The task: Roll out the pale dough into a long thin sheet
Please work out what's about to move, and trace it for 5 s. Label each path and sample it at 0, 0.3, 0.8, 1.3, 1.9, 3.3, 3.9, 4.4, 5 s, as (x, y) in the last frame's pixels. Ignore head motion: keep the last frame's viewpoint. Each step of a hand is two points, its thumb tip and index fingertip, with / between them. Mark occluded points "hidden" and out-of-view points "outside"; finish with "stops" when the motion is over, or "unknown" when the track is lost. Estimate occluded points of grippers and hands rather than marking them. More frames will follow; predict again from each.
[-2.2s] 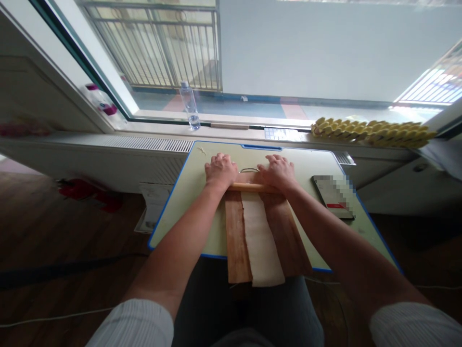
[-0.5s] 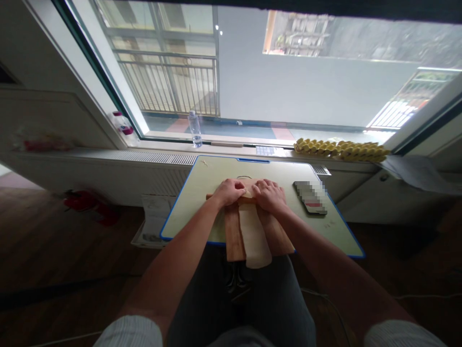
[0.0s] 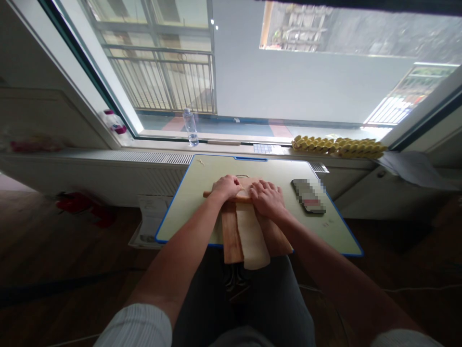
wooden rolling pin: (243, 200) (240, 202) (244, 214) (243, 220) (242, 219) (237, 206) (241, 214) (241, 211) (240, 206)
left hand: (240, 188)/(239, 186) (240, 190)/(239, 187) (237, 188)/(238, 185) (232, 213)/(232, 210) (228, 212)/(225, 205) (222, 190)/(220, 189) (223, 209)/(226, 200) (224, 201)/(225, 191) (224, 194)/(225, 187)
right hand: (252, 189)/(252, 185) (251, 199)/(249, 192) (254, 220)/(249, 210) (253, 221)/(249, 213) (255, 211)/(251, 202) (247, 188)/(247, 177) (254, 203)/(251, 189) (250, 197)/(251, 186) (248, 189)/(250, 179)

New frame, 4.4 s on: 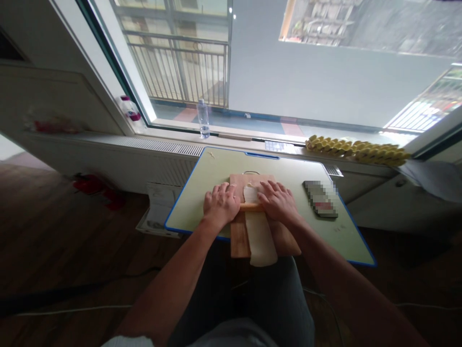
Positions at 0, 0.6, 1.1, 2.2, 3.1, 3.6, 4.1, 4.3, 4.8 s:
left hand: (234, 196)/(235, 186) (234, 189)/(235, 182) (234, 183)/(234, 178) (236, 191)/(236, 185) (237, 181)/(236, 177) (237, 185)/(236, 179) (237, 196)/(236, 191) (237, 198)/(237, 194) (237, 191)/(235, 187)
right hand: (260, 194)/(261, 183) (258, 186)/(261, 176) (258, 182)/(261, 174) (262, 192)/(265, 182) (261, 178)/(261, 174) (262, 183)/(264, 176) (265, 196)/(265, 186) (265, 200)/(263, 189) (262, 191)/(265, 182)

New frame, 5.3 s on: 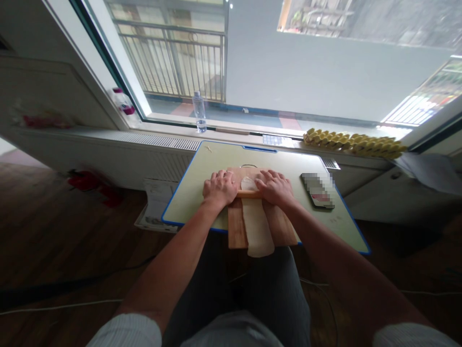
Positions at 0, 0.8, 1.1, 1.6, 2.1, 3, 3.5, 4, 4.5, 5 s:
left hand: (233, 182)/(233, 176) (234, 179)/(233, 171) (234, 180)/(233, 174) (235, 192)/(234, 184) (234, 182)/(233, 173) (236, 178)/(234, 170) (236, 189)/(235, 183) (235, 186)/(234, 180) (235, 182)/(234, 177) (236, 177)/(234, 170)
right hand: (257, 179)/(261, 171) (255, 175)/(261, 167) (257, 178)/(261, 168) (261, 192)/(263, 181) (257, 180)/(261, 169) (257, 175)/(261, 167) (263, 189)/(265, 178) (261, 185)/(263, 175) (259, 180)/(262, 171) (256, 174)/(260, 166)

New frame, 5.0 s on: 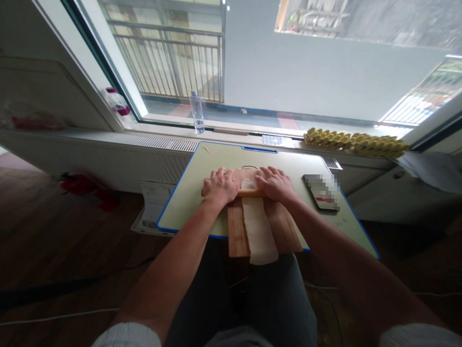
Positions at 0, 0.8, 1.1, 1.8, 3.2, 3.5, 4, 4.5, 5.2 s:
wooden rolling pin: (248, 193) (249, 197) (251, 203) (248, 196) (248, 196) (249, 201) (248, 195) stops
left hand: (236, 180)/(233, 172) (236, 186)/(234, 180) (238, 195)/(235, 185) (234, 186)/(233, 177) (234, 186)/(232, 178) (236, 194)/(234, 184) (235, 185)/(233, 178) (235, 175)/(233, 169) (235, 178)/(233, 172)
right hand: (257, 176)/(261, 168) (262, 184)/(263, 173) (264, 193)/(264, 183) (261, 183)/(261, 172) (262, 185)/(262, 175) (264, 194)/(265, 185) (263, 185)/(261, 178) (259, 176)/(261, 167) (260, 179)/(261, 169)

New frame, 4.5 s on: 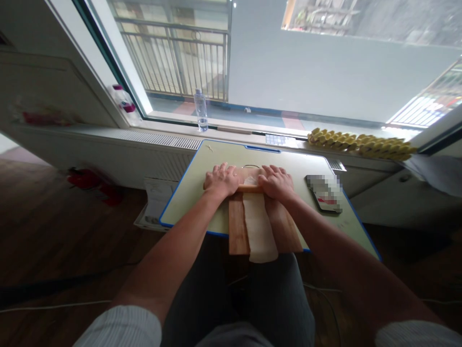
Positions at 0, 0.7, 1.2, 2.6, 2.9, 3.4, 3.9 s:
wooden rolling pin: (249, 189) (249, 191) (252, 200) (248, 192) (248, 191) (249, 193) (247, 197)
left hand: (237, 174)/(235, 168) (237, 177)/(235, 171) (239, 194)/(236, 182) (234, 175)/(230, 167) (235, 172)/(230, 165) (235, 176)/(231, 169) (234, 184)/(231, 176)
right hand: (262, 175)/(263, 166) (262, 178)/(263, 169) (266, 195)/(266, 188) (263, 176)/(263, 168) (262, 173)/(264, 167) (262, 178)/(263, 170) (262, 184)/(264, 173)

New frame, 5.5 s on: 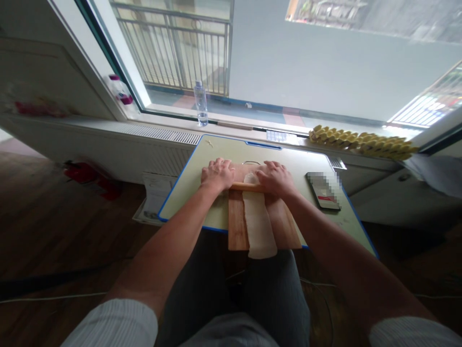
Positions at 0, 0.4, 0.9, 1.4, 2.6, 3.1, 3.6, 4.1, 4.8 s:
left hand: (233, 169)/(231, 164) (232, 179)/(231, 172) (231, 176)/(230, 169) (232, 171)/(231, 164) (231, 160)/(229, 157) (233, 167)/(231, 164) (232, 178)/(230, 174) (232, 174)/(230, 171) (232, 167)/(231, 163)
right hand: (257, 173)/(259, 166) (256, 180)/(262, 169) (255, 176)/(261, 167) (255, 171)/(260, 165) (256, 159)/(263, 156) (257, 170)/(262, 164) (258, 179)/(265, 169) (257, 175)/(265, 168) unknown

